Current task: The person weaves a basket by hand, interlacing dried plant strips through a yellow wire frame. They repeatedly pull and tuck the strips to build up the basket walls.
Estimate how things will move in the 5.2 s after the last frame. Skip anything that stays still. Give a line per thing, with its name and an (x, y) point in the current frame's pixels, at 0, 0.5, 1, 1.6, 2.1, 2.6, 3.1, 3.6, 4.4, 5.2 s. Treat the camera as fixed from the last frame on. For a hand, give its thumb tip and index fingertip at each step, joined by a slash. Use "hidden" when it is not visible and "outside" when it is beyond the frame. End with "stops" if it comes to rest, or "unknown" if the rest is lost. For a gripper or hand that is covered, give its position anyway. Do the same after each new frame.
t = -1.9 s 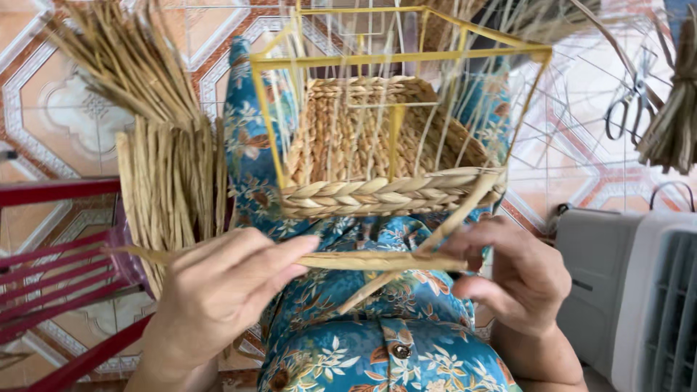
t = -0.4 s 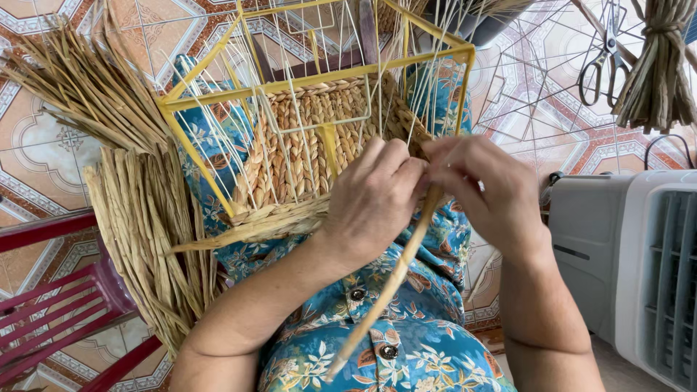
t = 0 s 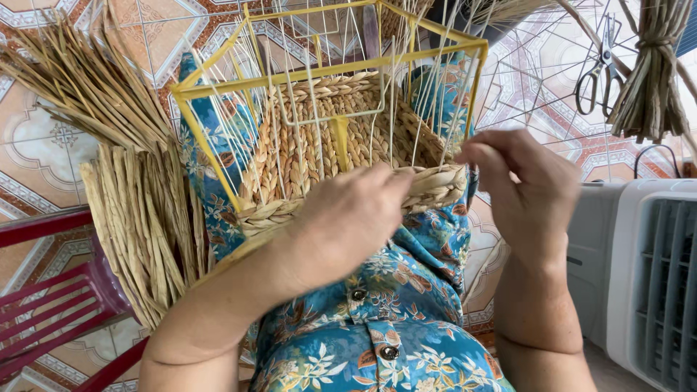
long dried plant strip: (248, 250) (314, 226) (375, 203) (257, 239) (276, 196) (218, 250) (235, 253) (228, 244) (359, 205) (245, 128)
short dried plant strip: (371, 218) (344, 146) (307, 174) (271, 208) (319, 227) (365, 244) (359, 215) (352, 185) (342, 191) hidden
left hand: (397, 198)/(403, 177) (397, 175)/(413, 143) (364, 185)/(355, 172) (393, 178)/(386, 170) (403, 173)/(403, 170) (369, 210)/(342, 166) (373, 239)/(366, 180) (361, 191)/(378, 160) (338, 223)/(319, 180) (345, 214)/(341, 189)
right hand: (461, 150)/(461, 142) (427, 166)/(427, 157) (418, 178)/(417, 171) (410, 189)/(407, 164) (421, 166)/(422, 153) (404, 178)/(398, 164) (425, 158)/(423, 151) (391, 177)/(388, 165) (384, 173)/(386, 167) (380, 177)/(388, 156)

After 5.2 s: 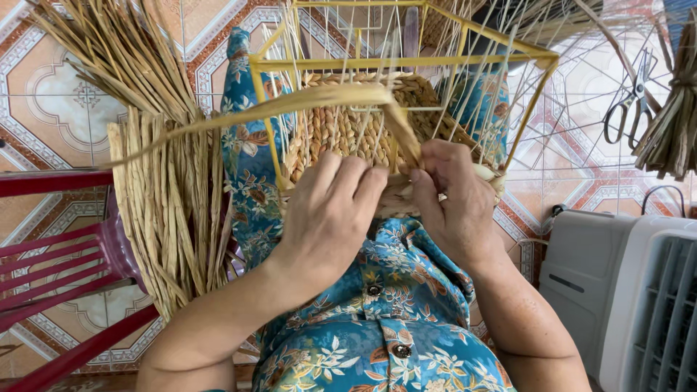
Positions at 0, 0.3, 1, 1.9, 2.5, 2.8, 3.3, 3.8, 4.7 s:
woven basket with yellow wire frame: (387, 128) (392, 131) (391, 128) (379, 116) (399, 123) (406, 127) (402, 127) (389, 129) (374, 120)
long dried plant strip: (294, 103) (299, 67) (477, 116) (231, 193) (238, 199) (213, 212) (237, 232) (352, 202) (309, 226)
short dried plant strip: hidden hidden (381, 236) (383, 203) hidden hidden hidden hidden hidden
left hand: (382, 201)/(386, 175) (389, 203)/(391, 178) (377, 192)/(357, 160) (152, 204)/(183, 196) (373, 197)/(364, 200) (359, 186)/(373, 171) (405, 205)/(397, 196) (346, 188)/(326, 183) (201, 176)/(194, 176)
right hand: (418, 171)/(431, 151) (417, 163)/(424, 154) (410, 175)/(409, 167) (477, 163)/(472, 159) (413, 195)/(408, 160) (394, 175)/(394, 159) (409, 165)/(412, 158) (387, 167)/(391, 162) (454, 174)/(454, 173)

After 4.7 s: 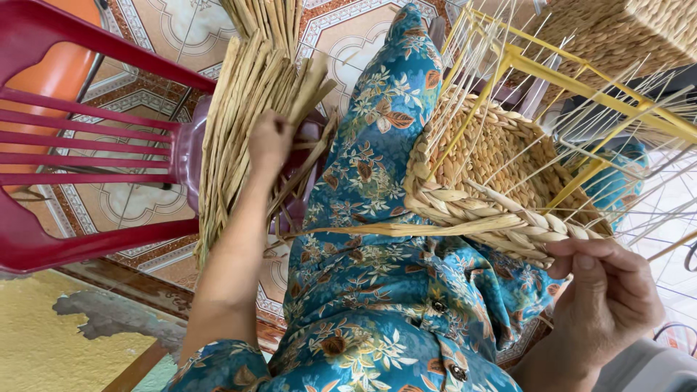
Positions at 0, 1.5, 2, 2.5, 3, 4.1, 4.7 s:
woven basket with yellow wire frame: (523, 163) (571, 179) stops
long dried plant strip: (403, 229) (501, 236) (460, 242) (416, 248) (372, 254) (394, 260) (470, 199)
long dried plant strip: (305, 96) (384, 182) (377, 205) (367, 243) (484, 208) (439, 229) (433, 255)
left hand: (288, 128)/(282, 125) (517, 229)/(528, 213) (516, 227)/(517, 214) (491, 259)/(525, 219) (479, 239)/(499, 233) (512, 198)/(510, 199) (470, 227)/(470, 188)
right hand: (587, 251)/(585, 249) (531, 233)/(548, 233) (514, 260)/(531, 256) (534, 206)/(541, 205) (535, 202)/(543, 206) (526, 208)/(532, 196) (511, 199)/(522, 197)

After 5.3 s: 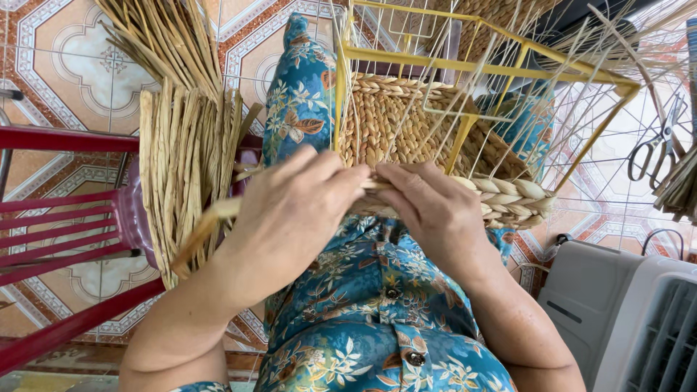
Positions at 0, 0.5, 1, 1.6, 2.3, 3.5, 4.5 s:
woven basket with yellow wire frame: (455, 131) (459, 134) (455, 134) (452, 137) (453, 139) (456, 139) (434, 125)
long dried plant strip: (223, 209) (313, 42) (195, 171) (143, 184) (164, 232) (318, 194) (271, 203)
long dried plant strip: (370, 185) (249, 201) (356, 206) (114, 205) (255, 110) (286, 52) (338, 80)
left hand: (355, 188)/(357, 173) (393, 163)/(398, 155) (351, 186)/(340, 156) (323, 196)/(319, 173) (380, 204)/(376, 194) (328, 210)/(327, 186) (275, 139)/(281, 131)
right hand: (381, 195)/(384, 167) (408, 173)/(412, 159) (387, 186)/(386, 171) (363, 190)/(361, 164) (374, 175)/(364, 159) (359, 176)/(372, 152) (324, 174)/(335, 157)

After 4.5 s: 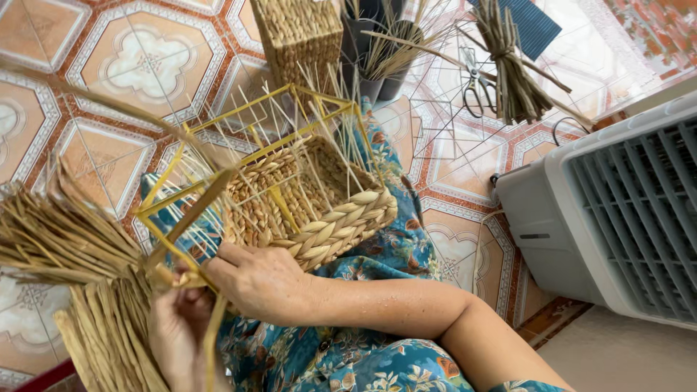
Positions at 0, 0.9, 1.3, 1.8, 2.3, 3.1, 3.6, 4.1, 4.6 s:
woven basket with yellow wire frame: (283, 194) (280, 191) (272, 196) (280, 213) (286, 217) (236, 209) (269, 206) (246, 204) (231, 211)
long dried plant strip: (212, 332) (209, 335) (210, 344) (258, 319) (294, 306) (367, 281) (353, 279) (331, 276) (327, 261)
long dried plant strip: (191, 212) (159, 217) (142, 333) (110, 356) (118, 367) (232, 272) (281, 193) (297, 206) (297, 156)
left hand: (174, 286)/(178, 274) (138, 282)/(150, 277) (55, 365)/(89, 343) (261, 335)/(213, 303) (230, 291)/(225, 289) (77, 283)/(96, 252) (161, 282)/(153, 267) (164, 280)/(157, 269) (347, 197)/(345, 181)
right hand: (219, 290)/(219, 271) (216, 286)/(196, 250) (211, 293)/(189, 255) (234, 286)/(206, 261) (228, 302)/(214, 267) (402, 175)/(389, 150) (386, 166)/(382, 145) (367, 186)/(359, 166) (368, 182)/(365, 170)

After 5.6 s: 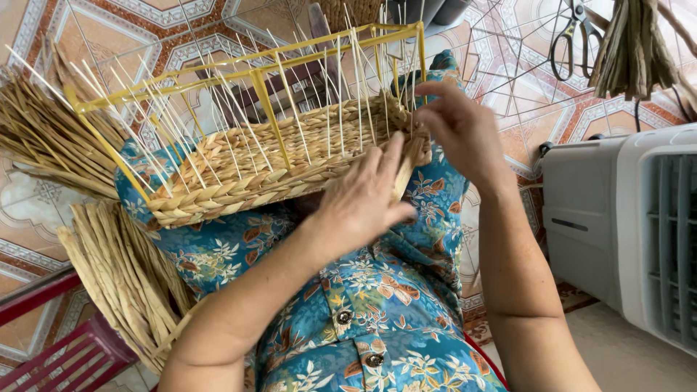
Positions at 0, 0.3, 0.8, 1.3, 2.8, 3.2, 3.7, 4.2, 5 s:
woven basket with yellow wire frame: (278, 142) (276, 134) (282, 136) (282, 138) (291, 136) (288, 138) (295, 137) (283, 140) (286, 138)
long dried plant strip: (405, 174) (368, 142) (262, 69) (254, 190) (338, 201) (250, 227) (293, 86) (249, 127) (297, 194)
long dried plant strip: hidden hidden hidden (377, 167) hidden hidden hidden hidden (322, 208)
left hand: (399, 186)/(388, 128) (366, 154)/(354, 144) (402, 109)/(398, 112) (366, 160)/(343, 123) (334, 150)/(327, 155) (350, 174)/(369, 138) (371, 139)/(363, 142) (367, 161)/(365, 148) (251, 219)/(208, 191)
right hand: (425, 113)/(421, 95) (402, 148)/(397, 127) (419, 123)/(412, 117) (402, 135)/(396, 129) (391, 138)/(386, 130) (403, 121)/(400, 115) (387, 135)/(390, 129) (365, 136)/(362, 128) (367, 130)/(370, 102)

